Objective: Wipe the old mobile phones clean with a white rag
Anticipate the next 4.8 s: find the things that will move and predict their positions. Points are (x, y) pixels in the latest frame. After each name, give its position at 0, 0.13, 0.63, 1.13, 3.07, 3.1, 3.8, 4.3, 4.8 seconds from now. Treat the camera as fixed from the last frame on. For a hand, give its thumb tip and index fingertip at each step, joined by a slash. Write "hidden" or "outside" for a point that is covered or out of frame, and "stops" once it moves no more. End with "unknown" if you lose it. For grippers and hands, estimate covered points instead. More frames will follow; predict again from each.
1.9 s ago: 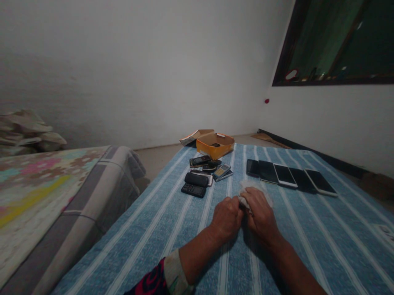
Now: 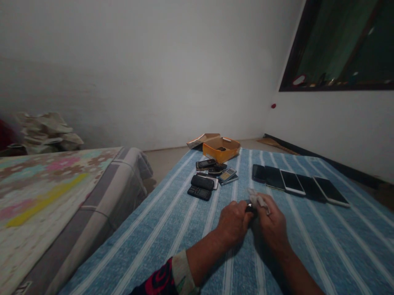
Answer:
white rag: (257, 201) (253, 202) (253, 203) (254, 202) (233, 211) (233, 212) (231, 214) (236, 212) (244, 216)
black phone with silver edge: (251, 209) (248, 210) (248, 209) (247, 209) (221, 211) (221, 211) (220, 213) (221, 212) (226, 210)
right hand: (257, 203)/(252, 199) (253, 208)/(247, 202) (252, 208)/(246, 203) (252, 206)/(247, 200) (237, 213)/(231, 210) (237, 214)/(230, 211) (235, 215)/(228, 215) (238, 209)/(234, 216) (250, 202)/(240, 202)

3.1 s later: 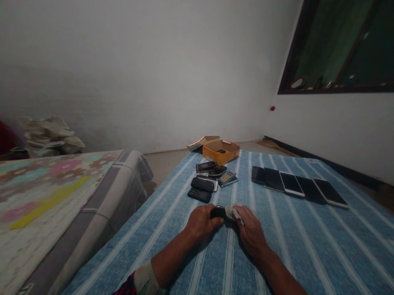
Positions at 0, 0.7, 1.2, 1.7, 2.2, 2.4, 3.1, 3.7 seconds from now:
white rag: (233, 214) (231, 215) (235, 213) (243, 217) (247, 218) (247, 214) (251, 216) (252, 234)
black phone with silver edge: (220, 213) (220, 215) (221, 214) (226, 211) (233, 209) (233, 210) (224, 200) (237, 217)
left hand: (219, 222)/(218, 220) (217, 220)/(215, 220) (217, 221)/(215, 224) (222, 218)/(220, 222) (234, 218)/(229, 222) (236, 218)/(231, 223) (227, 209)/(225, 213) (227, 217)/(229, 211)
right hand: (236, 215)/(230, 212) (235, 217)/(228, 216) (238, 211)/(234, 218) (249, 204)/(240, 204) (253, 203)/(242, 207) (251, 204)/(241, 208) (255, 200)/(250, 208) (252, 208)/(246, 211)

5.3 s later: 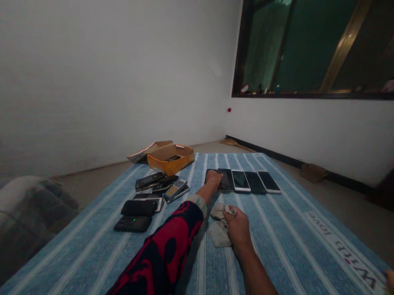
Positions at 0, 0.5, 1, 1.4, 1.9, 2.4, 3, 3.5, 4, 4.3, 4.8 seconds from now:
white rag: (219, 227) (219, 228) (218, 229) (218, 230) (220, 231) (220, 232) (219, 232) (219, 231) (215, 230) (209, 230) (195, 252)
rounded black phone: (139, 207) (139, 207) (139, 207) (139, 207) (139, 207) (139, 215) (141, 213) (149, 220) (188, 253) stops

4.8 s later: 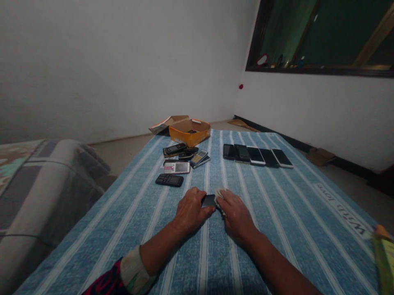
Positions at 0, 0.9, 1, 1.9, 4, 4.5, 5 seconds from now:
white rag: (219, 199) (225, 193) (227, 194) (237, 197) (229, 212) (229, 210) (240, 202)
yellow-green spray bottle: (385, 261) (385, 261) (385, 261) (385, 261) (388, 275) (389, 272) (321, 262)
left hand: (211, 206)/(207, 201) (211, 209)/(207, 203) (211, 209)/(208, 202) (215, 208)/(212, 199) (221, 217)/(225, 214) (224, 216)/(226, 211) (235, 209)/(237, 202)
right hand: (227, 210)/(214, 199) (231, 201)/(219, 194) (235, 199)/(223, 192) (236, 193)/(236, 188) (366, 226)/(384, 224) (351, 212)/(362, 201) (292, 215)/(287, 185)

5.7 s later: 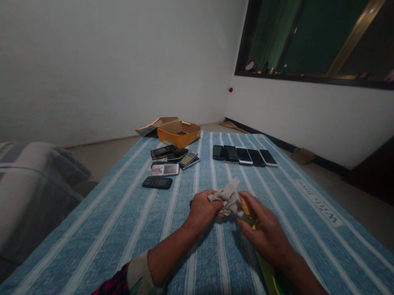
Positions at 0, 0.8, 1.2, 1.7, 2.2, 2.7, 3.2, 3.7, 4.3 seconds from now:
white rag: (228, 199) (228, 203) (228, 203) (229, 205) (232, 210) (235, 218) (218, 189) (213, 192) (212, 193)
yellow-green spray bottle: (265, 259) (267, 264) (268, 263) (290, 252) (316, 252) (341, 252) stops
left hand: (224, 205)/(225, 198) (225, 207)/(225, 203) (224, 207)/(225, 204) (224, 207)/(224, 205) (228, 212)/(226, 211) (234, 225)/(232, 217) (201, 207)/(201, 199) (204, 212)/(201, 208) (203, 212)/(203, 208)
right hand: (243, 220)/(238, 194) (246, 216)/(241, 191) (247, 215)/(243, 191) (269, 201)/(272, 183) unknown

